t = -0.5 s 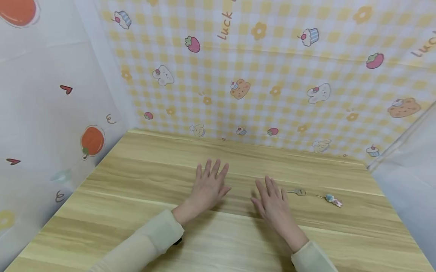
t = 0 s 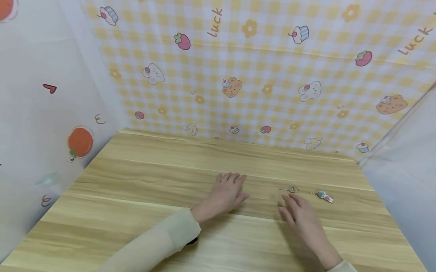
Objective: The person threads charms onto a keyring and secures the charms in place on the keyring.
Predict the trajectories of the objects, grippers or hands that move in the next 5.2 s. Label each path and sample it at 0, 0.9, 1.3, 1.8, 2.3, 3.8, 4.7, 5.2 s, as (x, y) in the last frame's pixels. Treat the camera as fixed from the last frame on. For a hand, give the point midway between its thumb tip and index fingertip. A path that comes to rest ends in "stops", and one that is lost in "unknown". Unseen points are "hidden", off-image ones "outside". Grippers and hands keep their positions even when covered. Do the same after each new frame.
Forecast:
metal key on keyring: (291, 189) (291, 189) (293, 189) (295, 189) (297, 190) (268, 195) (261, 196) (262, 195)
small blue and pink charm: (325, 196) (325, 196) (323, 194) (322, 194) hidden (280, 205) (270, 203) (270, 201)
left hand: (244, 186) (280, 193) (287, 190) (295, 189) (298, 191) (267, 192) (259, 193) (259, 191)
right hand: (281, 204) (321, 199) (316, 195) (311, 194) (311, 196) (275, 192) (266, 194) (266, 193)

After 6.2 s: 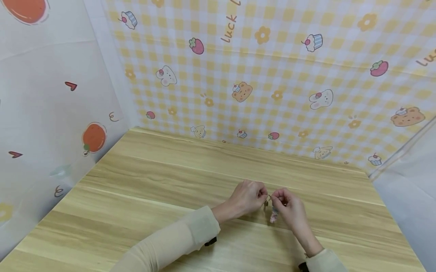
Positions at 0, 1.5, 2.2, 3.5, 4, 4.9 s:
small blue and pink charm: (274, 215) (277, 206) hidden hidden hidden hidden

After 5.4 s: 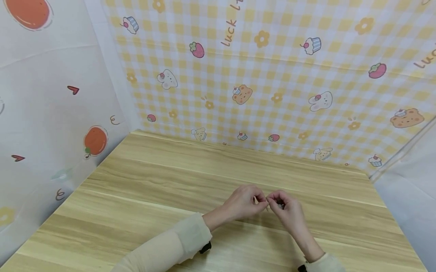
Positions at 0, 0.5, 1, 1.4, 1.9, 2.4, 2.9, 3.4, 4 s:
metal key on keyring: (267, 207) (265, 208) (262, 208) (260, 209) (258, 211) (259, 207) (249, 198) (245, 195) (236, 196)
small blue and pink charm: hidden hidden hidden hidden hidden (270, 208) (265, 205) (264, 204) (261, 206)
left hand: (263, 207) (262, 207) (260, 209) (261, 208) (259, 210) (259, 205) (248, 193) (244, 192) (239, 197)
right hand: (266, 201) (266, 201) (265, 203) (265, 202) (262, 204) (263, 204) (257, 208) stops

